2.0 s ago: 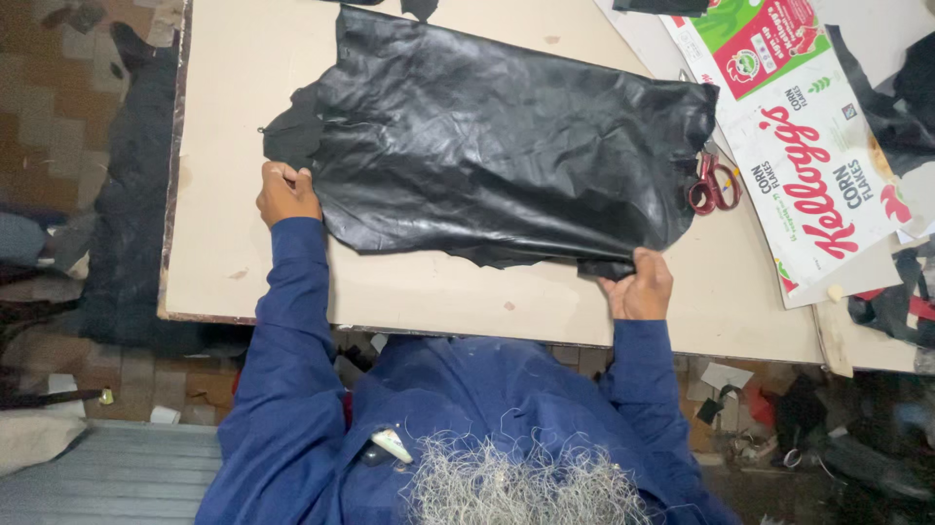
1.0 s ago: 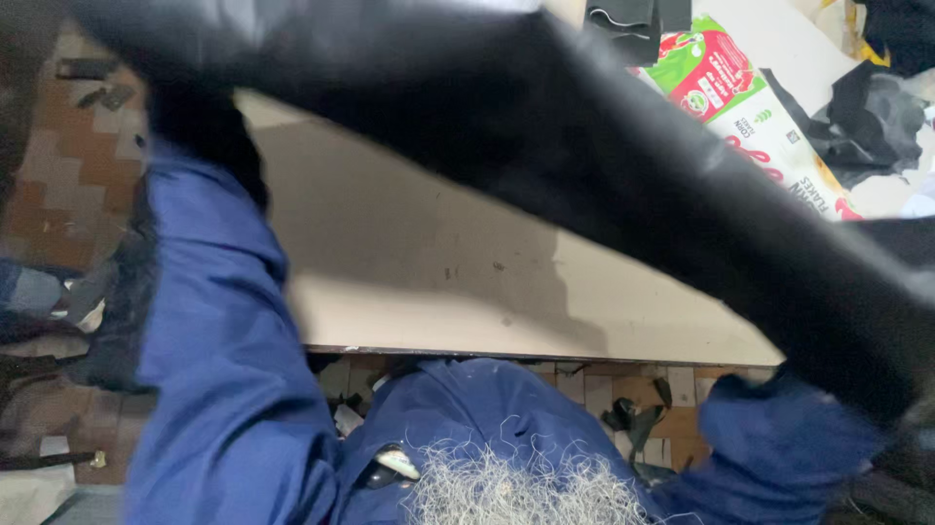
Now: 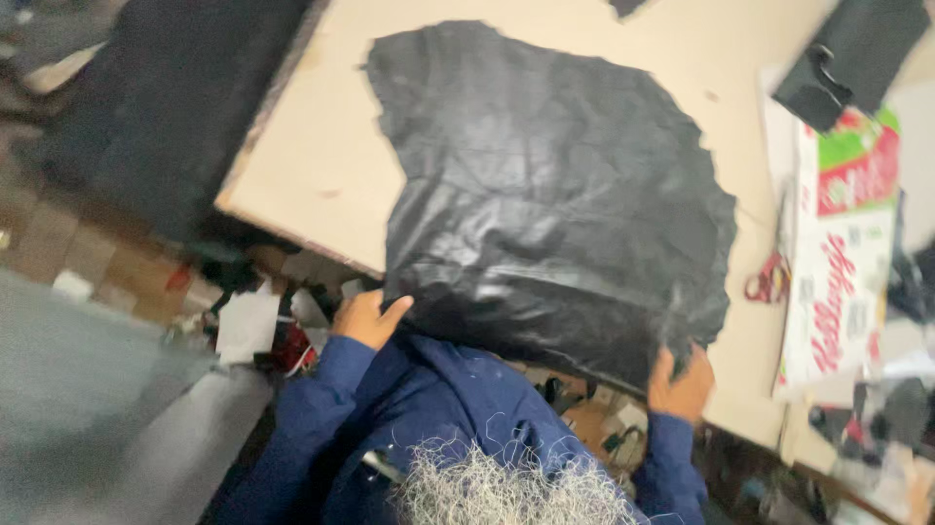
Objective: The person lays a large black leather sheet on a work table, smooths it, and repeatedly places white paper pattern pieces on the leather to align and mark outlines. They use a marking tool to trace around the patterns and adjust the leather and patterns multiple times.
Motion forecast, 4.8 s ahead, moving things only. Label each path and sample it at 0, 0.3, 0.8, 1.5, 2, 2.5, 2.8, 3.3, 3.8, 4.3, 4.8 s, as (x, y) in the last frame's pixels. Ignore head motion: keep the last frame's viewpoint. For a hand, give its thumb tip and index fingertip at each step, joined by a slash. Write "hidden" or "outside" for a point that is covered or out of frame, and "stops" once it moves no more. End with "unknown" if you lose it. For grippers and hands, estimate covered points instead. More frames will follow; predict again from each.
rounded black leather hide: (548, 219) (553, 198) (522, 204) stops
black leather hide with holes: (168, 109) (168, 109) (168, 109) (222, 174) (228, 185) (248, 169) (231, 164) (498, 280) (566, 339) (648, 163) (639, 165)
left hand: (408, 298)/(391, 297) (387, 294)/(378, 290) (311, 333)/(308, 330) (277, 259)/(252, 279) (286, 266)/(262, 279) (244, 227)/(235, 241) (292, 121)/(289, 114) (541, 356)/(570, 344) (312, 183)/(305, 171) (564, 208)/(582, 166) (384, 151)/(341, 96)
right hand: (667, 351)/(698, 343) (475, 266)/(487, 216) (599, 131)/(638, 95) (401, 250)/(412, 199) (415, 259)/(425, 208) (421, 252)/(437, 201) (443, 260)/(459, 209) (696, 287)/(702, 258) (808, 324)/(826, 314) (616, 273)/(641, 243) (661, 322)/(687, 325)

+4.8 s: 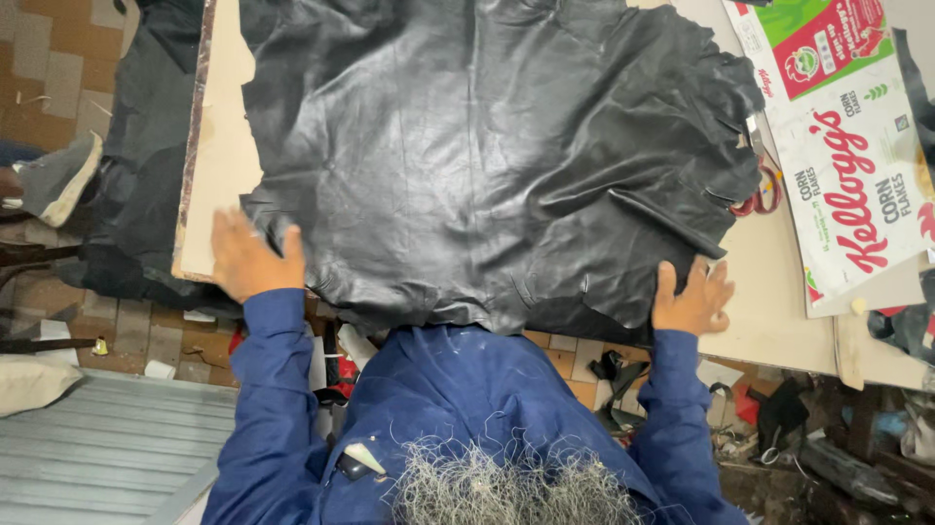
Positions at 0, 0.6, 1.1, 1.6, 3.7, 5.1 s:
rounded black leather hide: (413, 234) (413, 234) (413, 234) (438, 189) (117, 162) (117, 162)
black leather hide with holes: (489, 160) (450, 168) (516, 169) (731, 340) (573, 300) (462, 239)
left hand: (291, 227)/(227, 203) (214, 244)/(190, 233) (496, 332)/(507, 324) (320, 257)/(275, 253) (383, 194)/(388, 172) (187, 122)/(157, 110)
right hand: (660, 269)/(696, 260) (636, 280)/(644, 283) (564, 256)/(559, 257) (781, 328)/(796, 318) (609, 483)/(618, 470) (763, 233)/(797, 238)

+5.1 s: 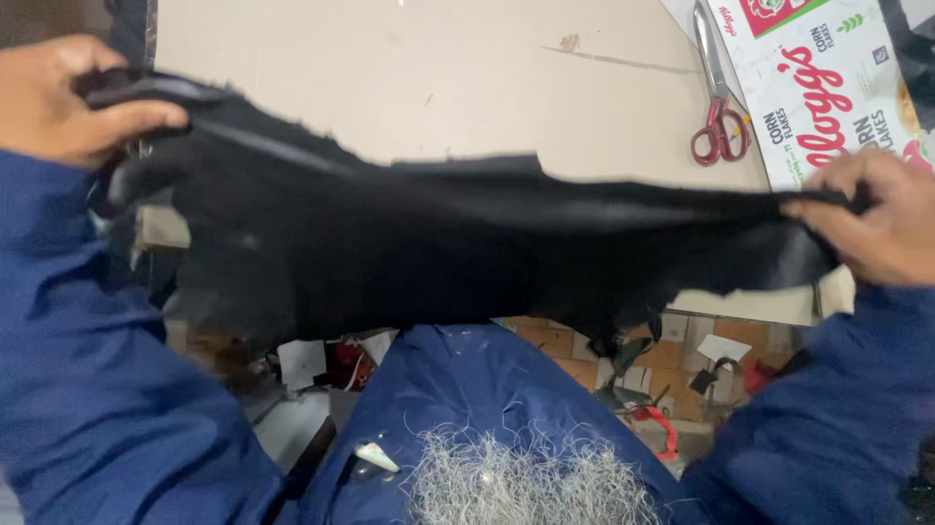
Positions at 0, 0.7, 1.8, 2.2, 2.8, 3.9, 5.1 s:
black leather hide with holes: (453, 241) (457, 195) (473, 150) stops
Kellogg's cereal box pattern piece: (825, 80) (825, 80) (825, 80) (825, 80) (825, 80) (825, 80) (747, 61)
wide white pattern piece with taped corners: hidden hidden hidden hidden outside outside (927, 88)
left hand: (159, 124)/(126, 113) (280, 43)/(254, 57) (352, 160)/(318, 99) (341, 124)/(275, 68) (626, 191)/(613, 114) (623, 188)/(614, 119) (671, 119)/(648, 115)
right hand: (786, 211)/(824, 215) (670, 85)/(691, 99) (429, 276)/(410, 222) (592, 148)/(642, 96) (896, 149)/(902, 138) outside (865, 270)/(873, 256)

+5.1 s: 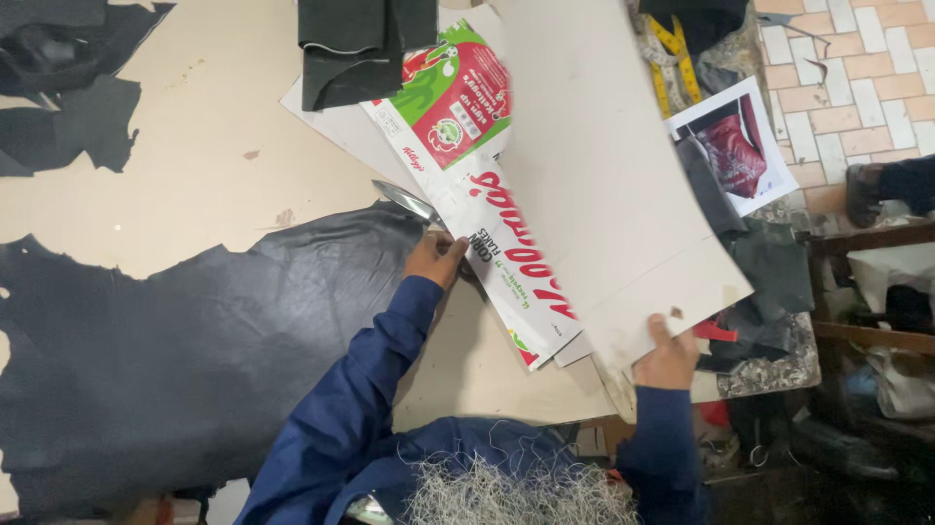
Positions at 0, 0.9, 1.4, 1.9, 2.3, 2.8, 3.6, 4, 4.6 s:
Kellogg's cereal box pattern piece: (482, 197) (247, 97) (143, 278) (124, 250) (116, 259) (112, 254) (282, 70) (339, 77) (498, 145)
wide white pattern piece with taped corners: (606, 182) (399, 209) (310, 318) (294, 285) (290, 290) (289, 290) (447, 151) (471, 130) (514, 148)
narrower white pattern piece with diamond hole: (343, 128) (343, 128) (343, 128) (343, 128) (456, 143) (484, 139) (890, 208) outside (483, 280)
black leather scraps: (716, 197) (716, 197) (617, 241) (678, 180) (652, 166) stops
left hand: (462, 244)/(450, 244) (316, 279)/(283, 236) (267, 395)/(244, 376) (257, 375)/(230, 361) (253, 383)/(228, 372) (247, 378)/(215, 360) (382, 226)/(357, 196) (416, 198)/(405, 189) (355, 286)/(353, 267)
right hand: (655, 319)/(659, 304) (587, 354)/(584, 342) (572, 290)/(555, 276) (585, 156)/(599, 135) (550, 159)/(588, 130) (621, 109)/(647, 102) outside outside (698, 290)/(696, 272)

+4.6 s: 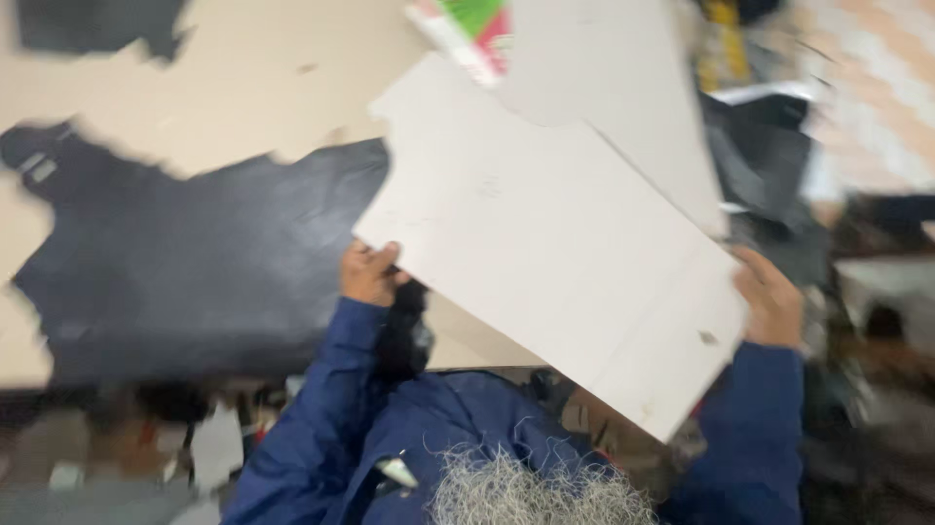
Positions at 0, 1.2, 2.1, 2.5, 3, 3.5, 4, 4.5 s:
black leather hide with holes: (197, 262) (197, 262) (278, 292) (237, 307) (324, 293) (328, 271) (323, 265) (323, 265)
narrower white pattern piece with diamond hole: (548, 248) (314, 292) (327, 338) (327, 338) (339, 296) (659, 211) (635, 251) (619, 249)
left hand: (397, 243)/(393, 223) (110, 271)/(68, 271) (172, 209)/(150, 196) (132, 214)/(88, 202) (188, 384)/(149, 401) (183, 367)/(147, 362) (455, 373)/(439, 312) (359, 366)/(348, 328)
right hand: (733, 281)/(730, 263) (511, 195)/(538, 196) (524, 211)/(547, 198) (466, 236)/(482, 203) (450, 246)/(471, 235) (799, 301)/(781, 301) (727, 325)/(723, 331) (693, 316)/(695, 309)

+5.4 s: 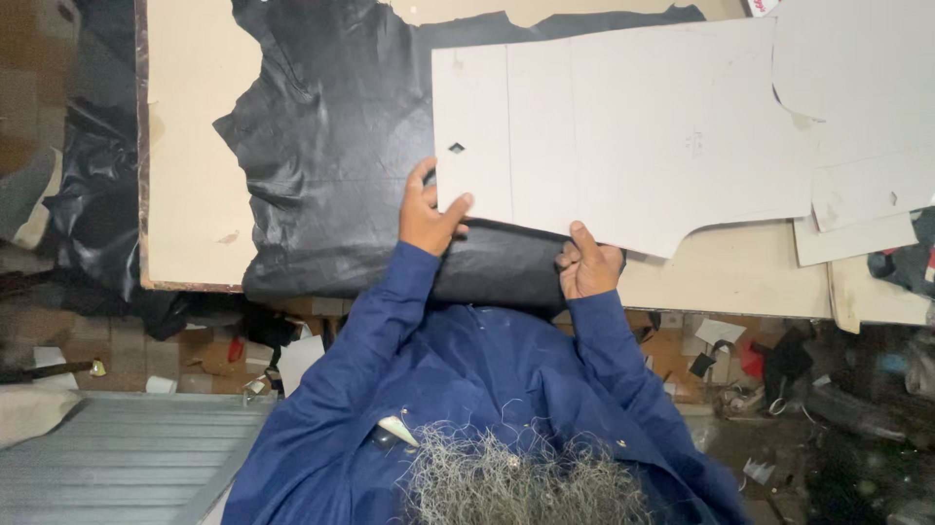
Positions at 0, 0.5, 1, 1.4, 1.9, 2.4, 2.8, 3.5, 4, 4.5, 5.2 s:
narrower white pattern piece with diamond hole: (628, 134) (520, 86) (510, 98) (443, 110) (430, 106) (425, 101) (406, 111) (389, 90) (397, 123) (540, 126) (881, 146)
left hand: (459, 201)/(432, 162) (359, 149)/(334, 114) (355, 153)/(331, 117) (285, 164)/(263, 130) (260, 158)/(234, 128) (255, 159)/(225, 131) (237, 150)/(206, 125) (225, 123)/(195, 120) (262, 151)/(242, 126) (284, 107)/(270, 83) (284, 276)/(276, 257)
right hand: (581, 226)/(589, 222) (624, 185)/(642, 175) (679, 170)/(697, 160) (637, 180)/(645, 179) (623, 177)/(627, 180) (612, 178)/(622, 181) (587, 185)/(596, 185) (573, 163)/(580, 164) (579, 164)/(584, 170) (717, 220)/(714, 225) (770, 316)/(765, 324)

